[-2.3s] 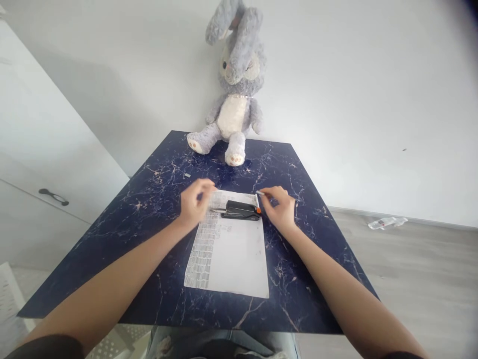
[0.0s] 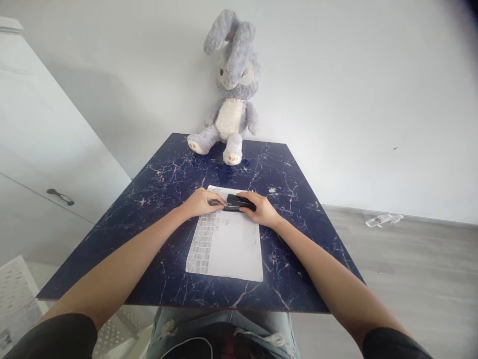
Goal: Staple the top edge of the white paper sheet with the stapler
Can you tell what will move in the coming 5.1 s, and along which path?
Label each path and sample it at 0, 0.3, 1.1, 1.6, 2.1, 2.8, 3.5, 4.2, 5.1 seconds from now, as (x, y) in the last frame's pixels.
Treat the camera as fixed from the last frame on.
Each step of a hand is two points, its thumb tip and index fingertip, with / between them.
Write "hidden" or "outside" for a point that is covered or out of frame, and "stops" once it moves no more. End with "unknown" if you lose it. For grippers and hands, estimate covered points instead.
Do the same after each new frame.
black stapler with orange button: (239, 203) (239, 203) (240, 203) (240, 204) (240, 204) (244, 203) (236, 212) (264, 191) (255, 201)
white printed paper sheet: (226, 237) (226, 237) (226, 237) (226, 237) (226, 237) (226, 237) (226, 237) (225, 246) (221, 254)
left hand: (223, 207)/(226, 206) (224, 205)/(226, 203) (224, 206)/(225, 202) (223, 206)/(225, 201) (223, 207)/(223, 200) (221, 211)/(224, 207) (228, 220)/(227, 207) (229, 212)/(230, 207) (230, 221)/(248, 213)
right hand: (242, 208)/(237, 196) (242, 208)/(237, 195) (242, 208)/(237, 196) (242, 208)/(237, 196) (242, 208)/(237, 196) (245, 206)/(241, 196) (236, 216)/(233, 207) (264, 193)/(263, 184) (251, 204)/(248, 196)

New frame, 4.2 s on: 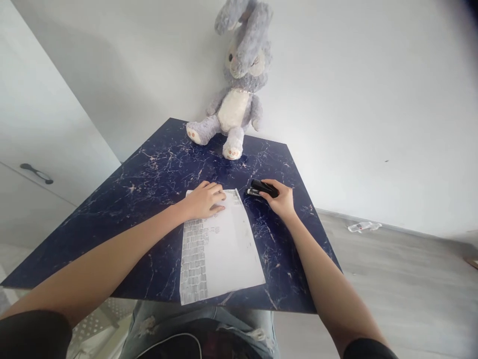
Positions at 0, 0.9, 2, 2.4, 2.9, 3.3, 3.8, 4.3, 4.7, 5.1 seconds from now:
black stapler with orange button: (262, 189) (245, 199) (242, 199) (245, 200) (248, 196) (252, 190) (226, 217) (274, 209) (269, 212) (269, 212)
white printed paper sheet: (219, 244) (214, 252) (214, 252) (214, 252) (214, 252) (214, 252) (220, 256) (264, 240) (264, 240) (247, 239)
left hand: (225, 208)/(226, 203) (225, 217)/(243, 211) (234, 228)/(246, 218) (234, 228)/(238, 222) (234, 227)/(247, 216) (233, 227)/(245, 218) (199, 180)/(205, 188) (204, 185)/(208, 192) (203, 184)/(207, 191) (199, 180)/(203, 185)
right hand: (261, 192)/(261, 183) (248, 202)/(246, 193) (239, 195)/(242, 199) (234, 199)/(237, 201) (248, 201)/(249, 195) (252, 188)/(260, 189) (231, 224)/(216, 212) (276, 218)/(264, 207) (274, 197)/(269, 185) (251, 197)/(249, 183)

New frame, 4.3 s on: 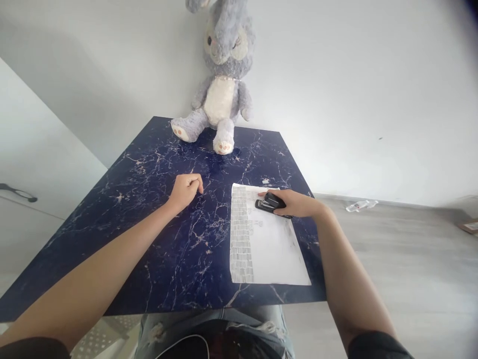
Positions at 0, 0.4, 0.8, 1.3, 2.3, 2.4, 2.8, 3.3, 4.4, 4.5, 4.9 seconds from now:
black stapler with orange button: (271, 204) (266, 209) (266, 209) (266, 209) (229, 194) stops
white printed paper sheet: (265, 234) (266, 235) (248, 235) (166, 230) (224, 226) stops
small strip of staples: (265, 182) (265, 181) hidden hidden (169, 169) stops
left hand: (197, 185)/(202, 192) (196, 184)/(201, 191) (190, 181)/(196, 185) (121, 165)/(120, 166) (208, 193)/(214, 191) (215, 202)/(220, 191) (216, 209)/(216, 191) (215, 208)/(219, 191) (214, 207)/(217, 194) (213, 206)/(216, 193) (214, 201)/(215, 179)
right hand: (275, 211)/(262, 201) (271, 189)/(265, 177) (247, 191)/(245, 177) (168, 182)/(165, 170) (238, 203)/(231, 192) (239, 200)/(235, 190) (232, 200)/(228, 188) (250, 195)/(235, 185) (249, 195)/(234, 189) (249, 192)/(236, 184) (234, 198)/(232, 190)

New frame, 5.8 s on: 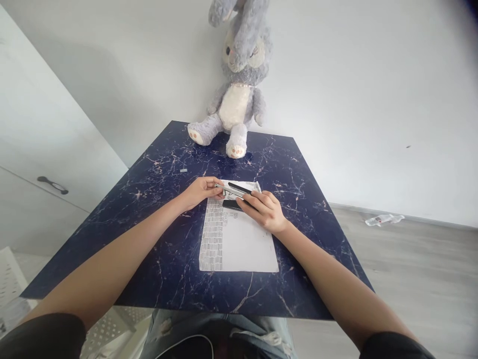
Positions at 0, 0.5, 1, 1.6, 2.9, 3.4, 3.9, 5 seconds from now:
black stapler with orange button: (238, 196) (238, 198) (238, 198) (241, 196) (242, 195) (243, 194) (250, 188) (245, 195)
left hand: (225, 190)/(224, 188) (225, 193)/(224, 187) (225, 193)/(224, 186) (222, 186)/(221, 182) (222, 185)/(223, 181) (222, 185)/(222, 181) (216, 179)/(217, 174) (225, 194)/(225, 190)
right hand: (247, 204)/(235, 203) (245, 206)/(233, 205) (246, 205)/(234, 205) (250, 201)/(237, 200) (249, 200)/(239, 199) (254, 197)/(241, 196) (250, 193)/(253, 187) (248, 200)/(243, 199)

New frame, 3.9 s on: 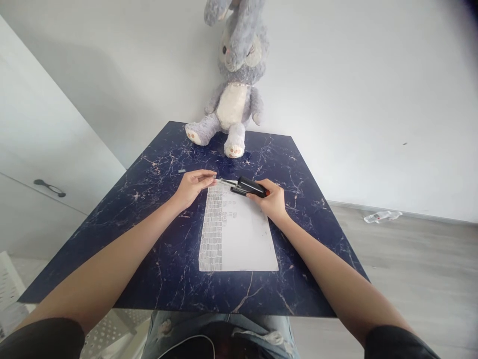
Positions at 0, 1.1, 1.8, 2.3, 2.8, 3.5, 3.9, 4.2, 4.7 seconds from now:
black stapler with orange button: (249, 187) (244, 195) stops
small strip of staples: (181, 171) (181, 171) (198, 171) (209, 172) (205, 174) (209, 178) (210, 181) (212, 182) (221, 193)
left hand: (215, 180)/(215, 174) (224, 194)/(223, 190) (186, 178)/(190, 175) (209, 174)/(211, 172) (207, 170)/(208, 173) (210, 177)/(207, 174) (211, 179)/(206, 180) (213, 183)/(212, 180) (219, 197)/(223, 196)
right hand: (249, 193)/(252, 186) (247, 200)/(241, 199) (281, 182)/(279, 183) (283, 182)/(282, 182) stops

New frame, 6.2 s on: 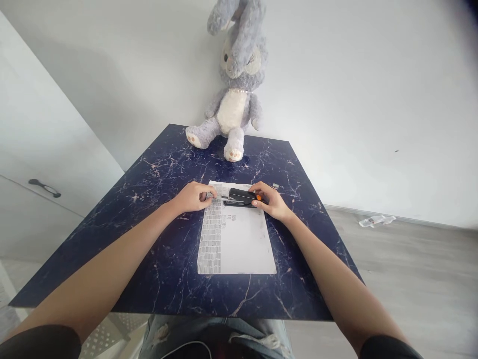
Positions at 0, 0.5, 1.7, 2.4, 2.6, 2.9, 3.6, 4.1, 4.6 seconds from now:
black stapler with orange button: (243, 198) (243, 198) (239, 199) (259, 184) (267, 184) (260, 191) (259, 198) stops
white printed paper sheet: (236, 229) (236, 229) (231, 232) (231, 231) (226, 234) (219, 235) (214, 244) stops
left hand: (211, 201)/(217, 200) (219, 198)/(221, 191) (219, 198)/(220, 195) (222, 201)/(232, 191) (213, 202)/(223, 195) (213, 206)/(236, 201) (218, 214)/(247, 210) (217, 214)/(247, 211) (236, 226)/(250, 212)
right hand: (253, 202)/(251, 193) (252, 202)/(248, 192) (244, 202)/(243, 193) (259, 189)/(260, 179) (267, 188)/(268, 180) (259, 196)/(259, 187) (258, 202)/(257, 193) (260, 204)/(258, 196) (257, 204)/(254, 197)

